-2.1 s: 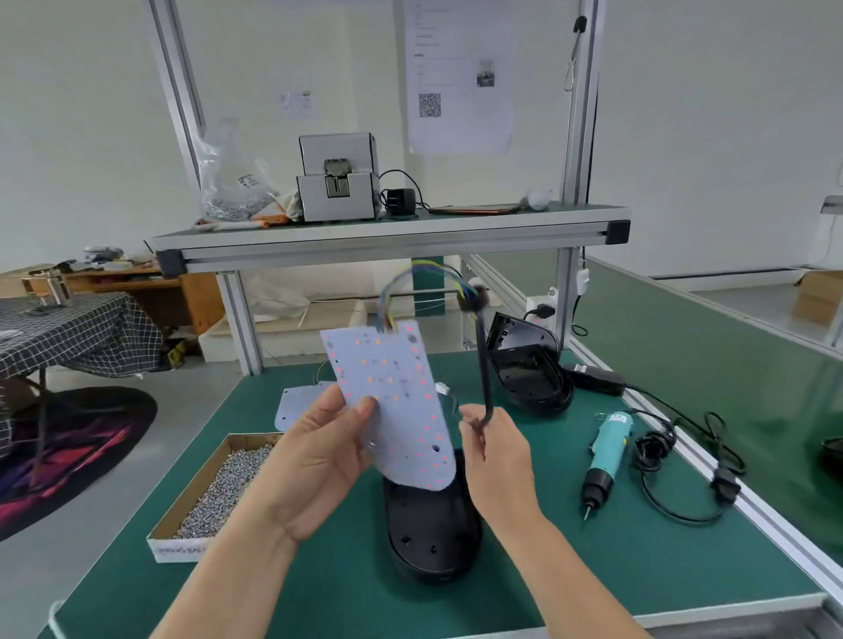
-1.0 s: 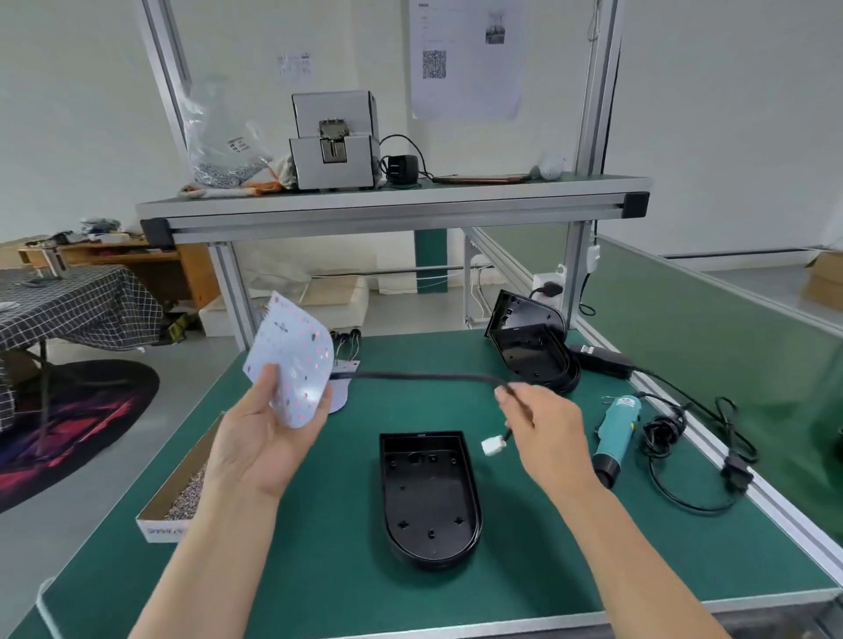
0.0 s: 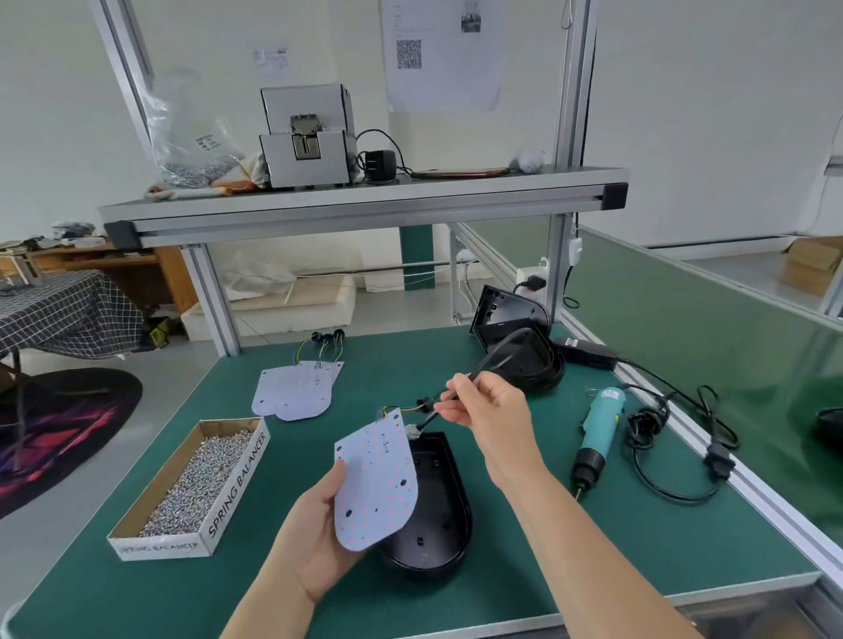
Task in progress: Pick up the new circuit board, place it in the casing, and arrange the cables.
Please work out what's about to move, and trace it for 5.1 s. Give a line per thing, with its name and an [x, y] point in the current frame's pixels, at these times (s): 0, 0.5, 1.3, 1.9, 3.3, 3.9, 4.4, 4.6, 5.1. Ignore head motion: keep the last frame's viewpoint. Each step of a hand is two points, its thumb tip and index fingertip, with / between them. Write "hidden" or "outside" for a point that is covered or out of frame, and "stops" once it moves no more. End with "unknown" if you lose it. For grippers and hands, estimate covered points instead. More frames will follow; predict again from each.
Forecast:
white LED circuit board with black cable: [375, 480] [381, 481] [352, 456] [337, 451] [336, 458] [338, 465] [345, 470] [345, 472] [360, 477]
black plastic casing: [428, 505] [428, 505] [392, 487] [380, 470] [394, 474] [393, 484] [399, 485] [397, 487] [409, 487]
left hand: [349, 460]/[382, 459] [356, 458]/[390, 460] [324, 434]/[358, 427] [317, 429]/[354, 424] [310, 425]/[347, 418] [316, 425]/[353, 421] [319, 426]/[358, 428] [318, 423]/[358, 424] [333, 426]/[371, 424]
right hand: [456, 381]/[449, 393] [436, 389]/[444, 415] [415, 391]/[409, 384] [456, 456]/[432, 459] [394, 420]/[398, 394] [394, 410]/[397, 407] [393, 410]/[396, 401] [388, 412]/[401, 392] [420, 409]/[414, 402]

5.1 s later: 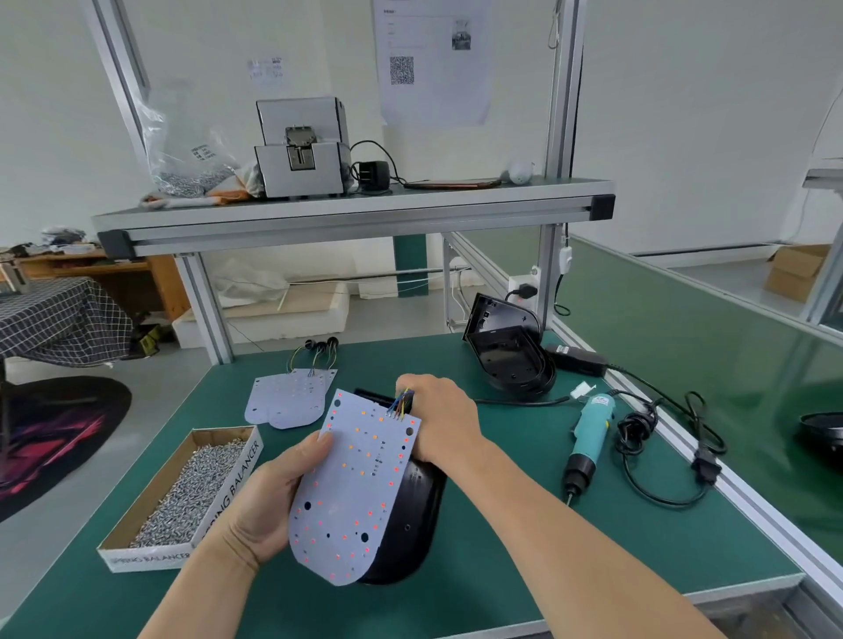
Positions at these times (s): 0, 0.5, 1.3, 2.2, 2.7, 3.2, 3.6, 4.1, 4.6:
white LED circuit board with black cable: [353, 485] [355, 495] [362, 502] [359, 493] [356, 477] [367, 460] [391, 451] [398, 466] [395, 464]
black plastic casing: [402, 494] [403, 502] [409, 517] [405, 513] [406, 488] [410, 472] [389, 471] [398, 476] [396, 482]
left hand: [326, 434]/[364, 432] [341, 446]/[372, 450] [356, 450]/[382, 460] [353, 443]/[375, 449] [337, 433]/[368, 433] [342, 420]/[366, 422] [352, 429]/[366, 417] [367, 440]/[385, 423] [358, 437]/[395, 451]
right hand: [413, 416]/[407, 410] [407, 426]/[396, 424] [420, 443]/[397, 446] [408, 455]/[389, 439] [439, 372]/[410, 428] [410, 395]/[418, 413] [426, 395]/[430, 410] stops

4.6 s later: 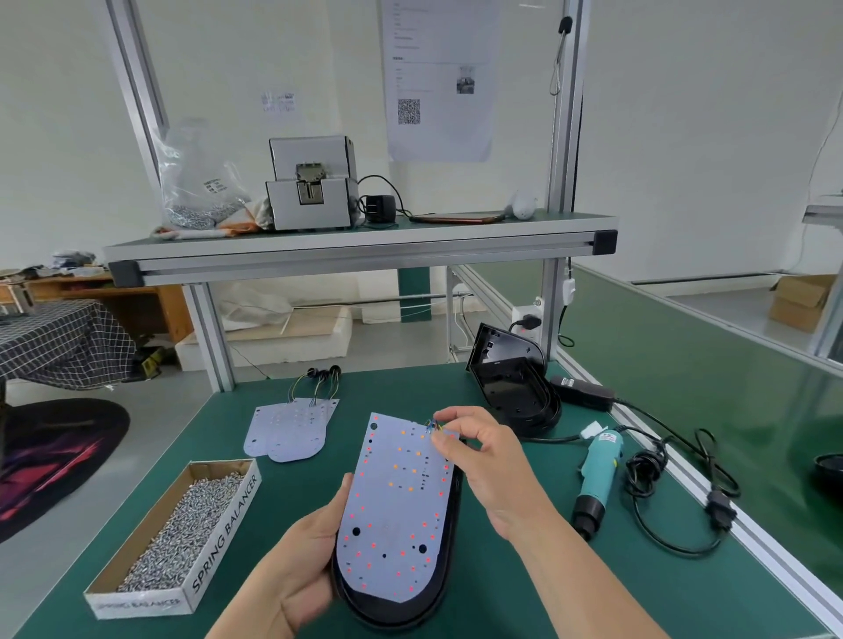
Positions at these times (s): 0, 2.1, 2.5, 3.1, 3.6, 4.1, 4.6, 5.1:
white LED circuit board with black cable: [396, 505] [399, 529] [399, 540] [400, 527] [404, 526] [399, 506] [391, 535] [312, 563]
black plastic casing: [398, 524] [398, 529] [397, 537] [401, 524] [406, 528] [396, 513] [381, 523] [360, 551]
left hand: [359, 475]/[397, 490] [371, 451]/[398, 457] [387, 458]/[395, 456] [382, 450]/[392, 436] [389, 443]/[398, 424] [383, 459]/[380, 439] [364, 504]/[356, 479] [326, 565]/[311, 533]
right hand: [433, 436]/[435, 450] [415, 496]/[395, 498] [427, 506]/[409, 511] [433, 449]/[421, 439] [438, 445]/[430, 442] [444, 437]/[423, 436] [408, 467]/[407, 470] [401, 493]/[410, 494]

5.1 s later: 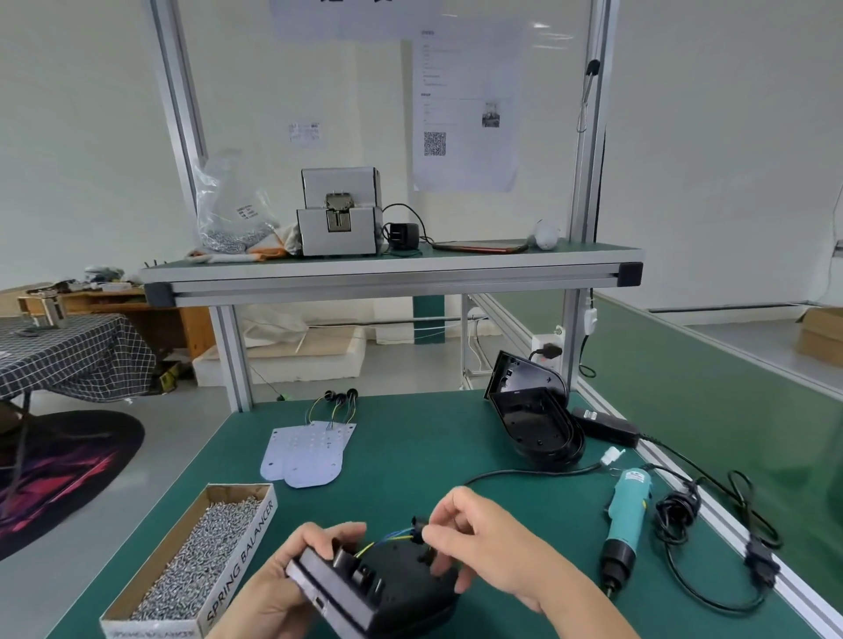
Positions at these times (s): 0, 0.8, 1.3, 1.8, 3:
white LED circuit board with black cable: [329, 599] hidden hidden hidden [451, 492]
black plastic casing: [379, 589] [391, 609] [371, 598] [380, 581] [448, 492]
left hand: [344, 602]/[329, 567] [377, 551]/[392, 471] [362, 543]/[374, 509] [376, 549]/[383, 521] [404, 495]/[394, 416]
right hand: [423, 529]/[432, 530] [367, 532]/[378, 543] [349, 505]/[382, 538] [370, 497]/[393, 509] [427, 444]/[426, 436]

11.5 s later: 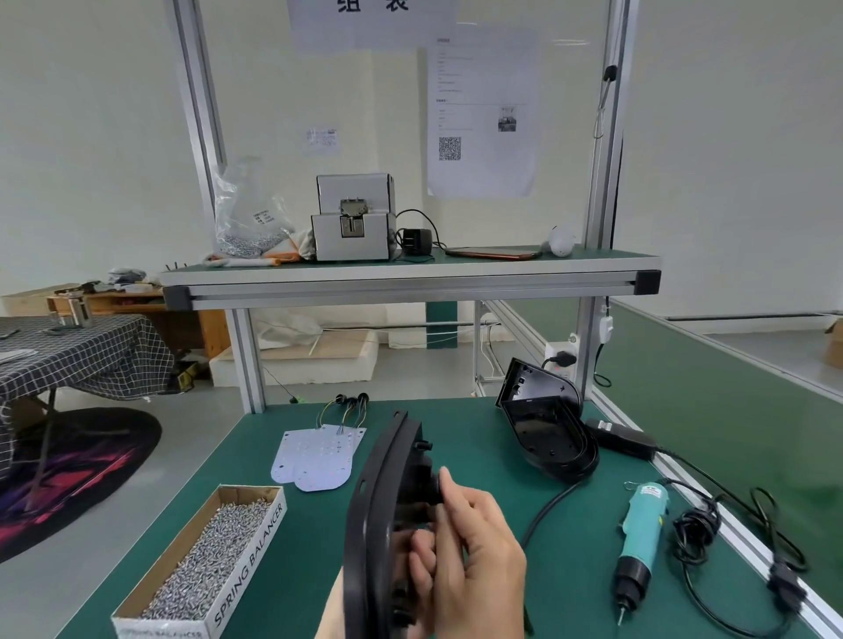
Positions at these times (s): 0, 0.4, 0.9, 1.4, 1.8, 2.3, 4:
black plastic casing: hidden hidden hidden [431, 561] [461, 563] [454, 568] hidden

